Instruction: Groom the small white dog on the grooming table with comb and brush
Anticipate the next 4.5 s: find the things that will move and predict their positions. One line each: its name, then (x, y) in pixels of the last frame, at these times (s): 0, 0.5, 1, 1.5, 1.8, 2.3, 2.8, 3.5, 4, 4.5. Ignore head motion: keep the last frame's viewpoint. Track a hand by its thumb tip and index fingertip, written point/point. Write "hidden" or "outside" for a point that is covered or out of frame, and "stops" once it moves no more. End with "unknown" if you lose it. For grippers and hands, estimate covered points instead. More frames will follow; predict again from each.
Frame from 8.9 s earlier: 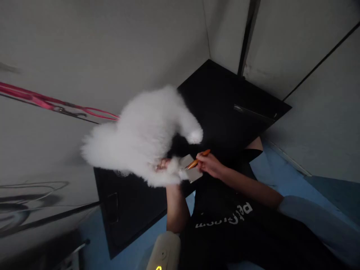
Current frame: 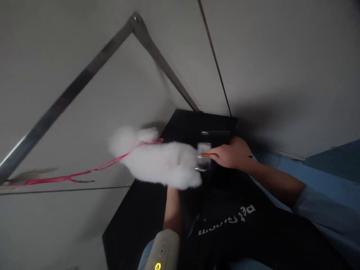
slicker brush with orange handle: (206, 155) (185, 170) (211, 169) (194, 151) (205, 171) (173, 168) (179, 189) (164, 175) (186, 171) (184, 159)
small fluffy white dog: hidden hidden hidden (155, 160) (155, 155) (146, 153) (148, 159) (138, 161) (146, 162) (149, 161)
right hand: (206, 158)/(203, 159) (200, 176)/(194, 174) (210, 167)/(207, 168) (204, 156)/(200, 157) (209, 170)/(207, 173) (188, 167)/(183, 165) (183, 184)/(184, 190) (177, 181)/(177, 186) (186, 169)/(186, 172) (179, 164)/(182, 169)

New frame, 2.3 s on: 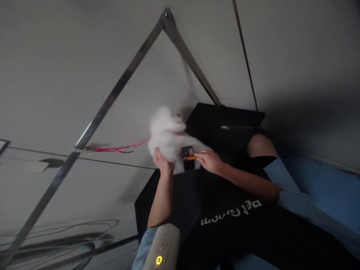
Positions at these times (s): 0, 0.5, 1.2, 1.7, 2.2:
slicker brush with orange handle: (191, 157) (195, 177) (183, 162) (202, 162) (202, 151)
small fluffy white dog: (169, 140) (170, 146) (162, 147) (169, 148) (171, 148)
left hand: (156, 147)/(163, 152) (146, 151)/(155, 155) (141, 156)/(151, 158) (141, 162)/(148, 161) (161, 171)/(169, 179)
right hand: (205, 159)/(200, 156) (199, 174)/(199, 179) (193, 170)/(193, 174) (202, 160)/(203, 163) (197, 155)/(199, 160)

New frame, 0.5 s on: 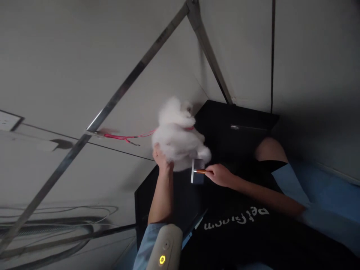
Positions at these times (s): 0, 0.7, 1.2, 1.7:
slicker brush with orange handle: (199, 171) (188, 155) (207, 157) (207, 146)
small fluffy white dog: (177, 137) (170, 137) (175, 139) (177, 140)
left hand: (153, 139)/(161, 144) (148, 144)/(158, 147) (147, 150)/(154, 150) (166, 161)/(173, 170)
right hand: (204, 168)/(203, 173) (198, 164)/(198, 168) (208, 155)/(208, 158) (202, 150)/(203, 155)

